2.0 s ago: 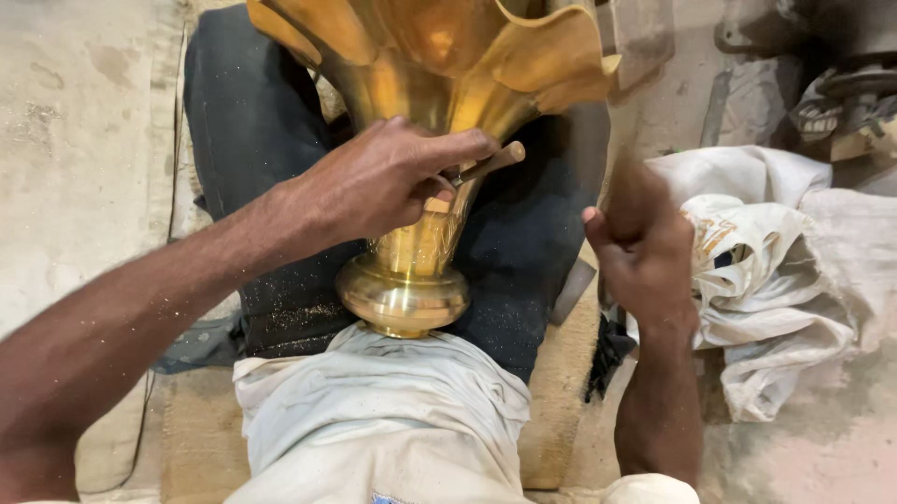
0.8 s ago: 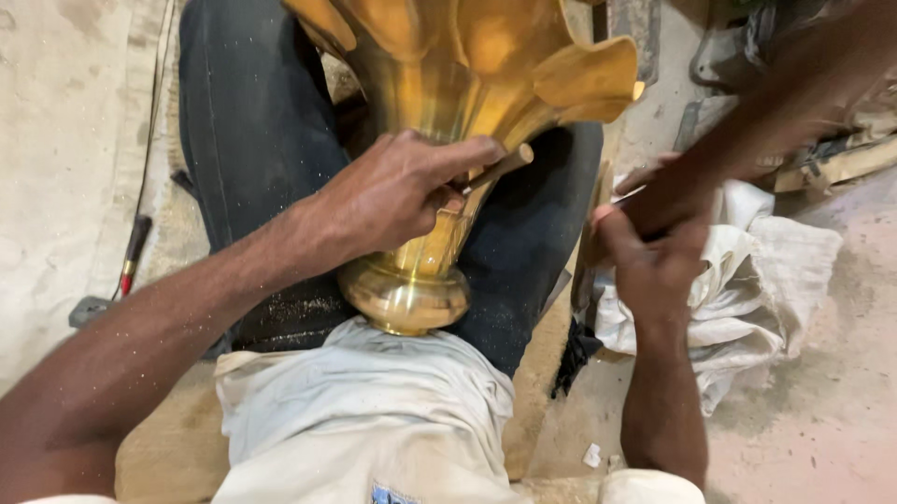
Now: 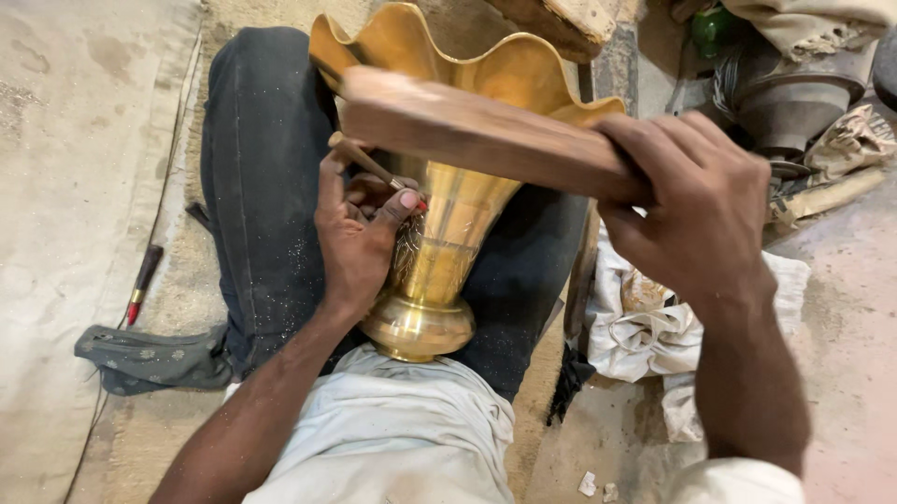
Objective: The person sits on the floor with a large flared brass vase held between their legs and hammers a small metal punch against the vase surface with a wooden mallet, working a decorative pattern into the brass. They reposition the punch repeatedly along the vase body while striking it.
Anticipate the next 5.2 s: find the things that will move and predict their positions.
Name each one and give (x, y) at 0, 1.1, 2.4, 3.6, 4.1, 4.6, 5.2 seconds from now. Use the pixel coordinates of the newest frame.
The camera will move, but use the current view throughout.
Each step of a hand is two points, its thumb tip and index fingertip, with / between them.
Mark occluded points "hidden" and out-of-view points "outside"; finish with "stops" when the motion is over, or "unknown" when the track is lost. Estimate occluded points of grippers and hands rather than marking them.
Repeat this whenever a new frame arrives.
small metal punch: (373, 167) (383, 183) (408, 209) (410, 243) (325, 169) (383, 256) (373, 209)
wooden mallet stick: (505, 140) (472, 94) (549, 168) (520, 221) (647, 240) (695, 153) (659, 138)
large flared brass vase: (451, 189) (451, 189) (451, 189) (451, 189) (451, 189) (445, 205) (453, 209)
left hand: (412, 192)/(367, 143) (412, 211)/(380, 156) (425, 238)/(410, 171) (412, 243)/(418, 221) (364, 216)/(323, 131) (421, 277)/(377, 219) (408, 241)/(374, 185)
right hand: (604, 178)/(604, 121) (563, 127)/(530, 51) (591, 191)/(593, 131) (618, 282)/(617, 234) (547, 294)/(565, 289) (607, 191)/(646, 163) (591, 211)/(637, 183)

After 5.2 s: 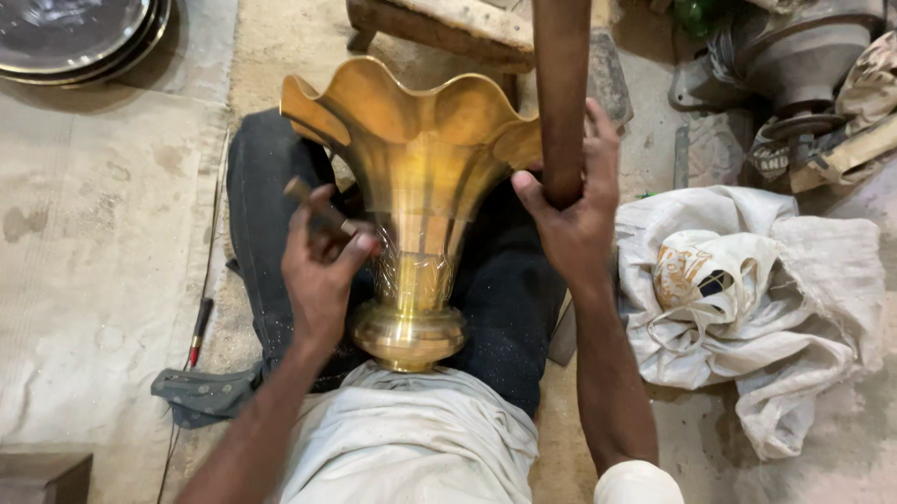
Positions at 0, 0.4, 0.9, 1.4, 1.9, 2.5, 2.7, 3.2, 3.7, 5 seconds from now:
small metal punch: (332, 214) (478, 218) (485, 224) (478, 215) (465, 213) (449, 222) (447, 221) (438, 225) (427, 235) (482, 219)
wooden mallet stick: (562, 91) (574, 185) (533, 207) (539, 202) (556, 193) (509, 196) (516, 175) (498, 199) (492, 214) (594, 180)
left hand: (366, 236)/(333, 196) (452, 231)/(496, 205) (461, 237)/(499, 210) (446, 232)/(488, 202) (429, 235)/(463, 209) (423, 239)/(455, 202) (427, 243)/(449, 207) (413, 247)/(438, 213) (416, 258)/(437, 212) (450, 243)/(491, 202)
right hand: (521, 174)/(560, 138) (533, 250)/(566, 242) (555, 257)/(577, 238) (559, 260)/(578, 235) (556, 248)/(578, 222) (570, 245)/(574, 209) (577, 252)/(577, 215) (577, 247)/(573, 200) (577, 250)/(574, 210) (564, 252)/(590, 231)

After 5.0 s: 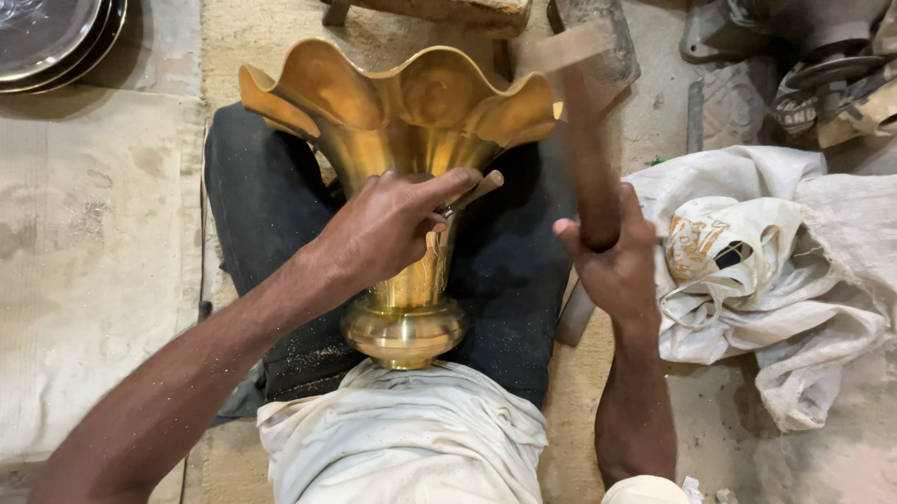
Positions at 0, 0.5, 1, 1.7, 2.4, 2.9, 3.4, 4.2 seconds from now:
small metal punch: (468, 196) (467, 199) (413, 200) (419, 200) (424, 200) (486, 228) (443, 188) (436, 213)
wooden mallet stick: (589, 144) (603, 142) (504, 167) (503, 212) (481, 151) (566, 249) (596, 267) (493, 173)
left hand: (436, 225)/(476, 178) (432, 227)/(476, 177) (416, 220)/(424, 167) (403, 235)/(379, 221) (426, 226)/(430, 183) (449, 235)/(495, 215) (427, 217)/(466, 183) (415, 224)/(441, 183)
right hand: (561, 224)/(587, 200) (571, 236)/(583, 210) (592, 199)/(589, 166) (557, 206)/(548, 167) (599, 225)/(582, 173) (551, 299)/(574, 282) (554, 299)/(583, 291) (582, 226)/(582, 179)

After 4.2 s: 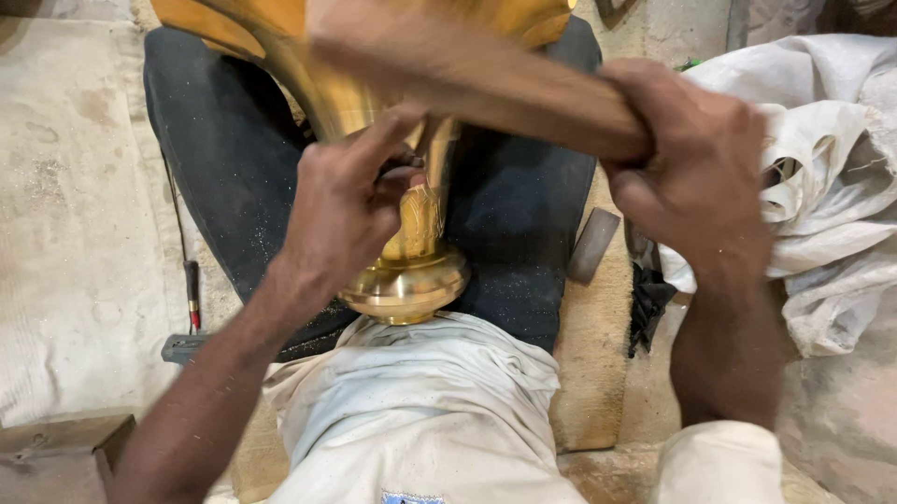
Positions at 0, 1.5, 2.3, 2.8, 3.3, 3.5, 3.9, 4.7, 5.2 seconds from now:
small metal punch: (423, 143) (390, 118) (332, 166) (418, 136) (361, 140) (326, 164) (371, 151) (409, 105) (471, 134)
wooden mallet stick: (491, 84) (545, 42) (362, 31) (532, 52) (475, 37) (417, 59) (452, 87) (529, 74) (583, 150)
left hand: (400, 159)/(426, 102) (388, 156)/(386, 87) (376, 177)/(325, 148) (397, 174)/(419, 109) (381, 173)/(356, 129) (373, 176)/(317, 145) (383, 167)/(369, 113) (400, 143)/(423, 82) (424, 153)/(480, 112)
right hand: (605, 147)/(608, 83) (590, 112)/(619, 60) (571, 27)/outside (606, 100)/(623, 72) (582, 71)/(590, 22) (570, 59)/outside (608, 117)/(588, 62) (551, 167)/(608, 110) (576, 220)/(616, 198)

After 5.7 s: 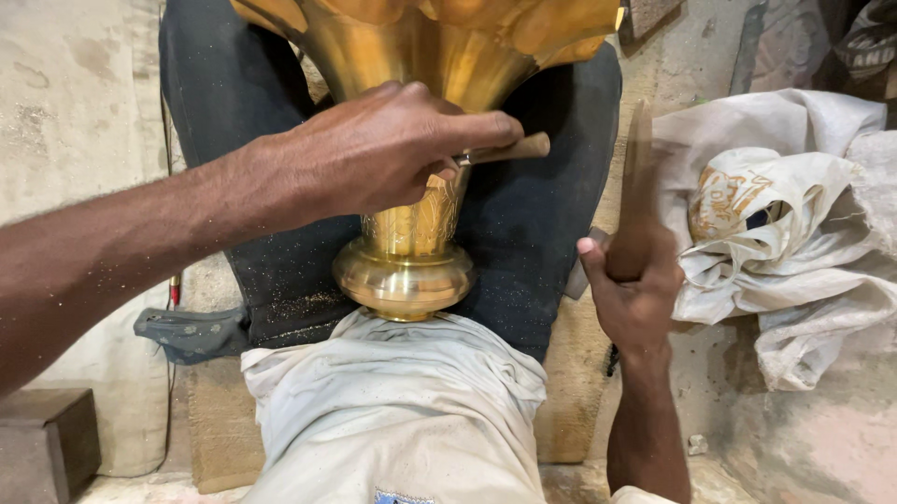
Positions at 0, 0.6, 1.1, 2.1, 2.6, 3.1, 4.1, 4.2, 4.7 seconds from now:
small metal punch: (502, 151) (489, 213) (505, 198) (369, 124) (387, 130) (447, 104) (437, 124) (428, 119) (444, 137)
wooden mallet stick: (645, 196) (575, 252) (593, 238) (525, 23) (503, 62) (729, 120) (594, 121) (684, 98) (588, 163)
left hand: (453, 159)/(521, 133) (455, 181)/(500, 206) (454, 177)/(529, 190) (395, 151)/(357, 97) (413, 146)/(381, 103) (425, 132)/(474, 92) (386, 149)/(441, 106) (390, 146)/(431, 103) (405, 155)/(451, 122)
right hand: (588, 245)/(633, 221) (582, 236)/(606, 239) (584, 241)/(596, 280) (667, 116)/(659, 20) (695, 95)/(697, 33) (631, 221)/(669, 215) (621, 192)/(667, 152) (633, 202)/(663, 154) (600, 235)/(650, 188)

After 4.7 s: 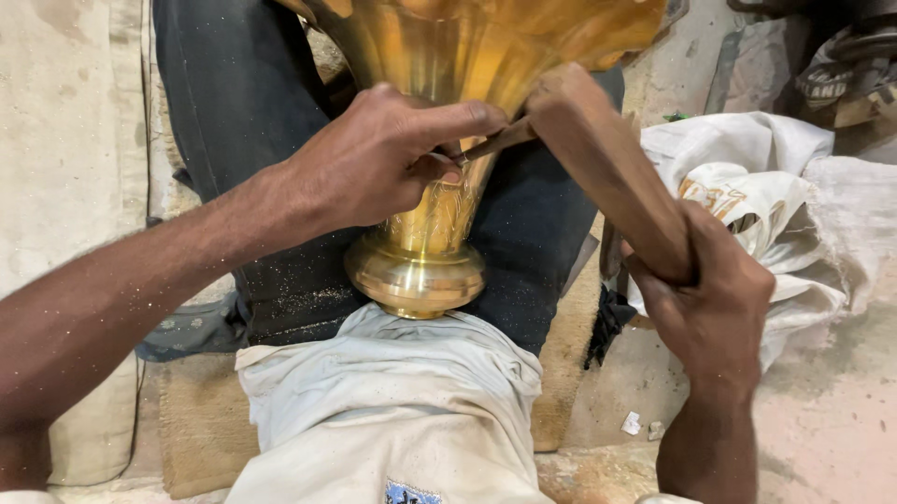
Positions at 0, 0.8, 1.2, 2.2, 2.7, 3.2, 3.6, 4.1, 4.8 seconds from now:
small metal punch: (493, 143) (523, 177) (515, 207) (502, 146) (512, 160) (507, 165) (512, 192) (497, 244) (506, 235)
wooden mallet stick: (614, 175) (619, 210) (677, 288) (600, 178) (643, 171) (710, 218) (636, 248) (652, 347) (708, 354)
left hand: (449, 157)/(505, 129) (480, 173)/(541, 162) (466, 189)/(526, 194) (470, 157)/(548, 112) (477, 163)/(540, 136) (461, 169)/(536, 140) (465, 174)/(521, 182) (461, 204)/(505, 228) (462, 198)/(520, 224)
right hand: (621, 242)/(670, 202) (597, 261)/(645, 245) (579, 281)/(615, 280) (595, 230)/(630, 209) (638, 221)/(679, 206) (631, 243)/(668, 234) (600, 271)/(647, 270) (583, 275)/(609, 276) (601, 263)/(610, 278)

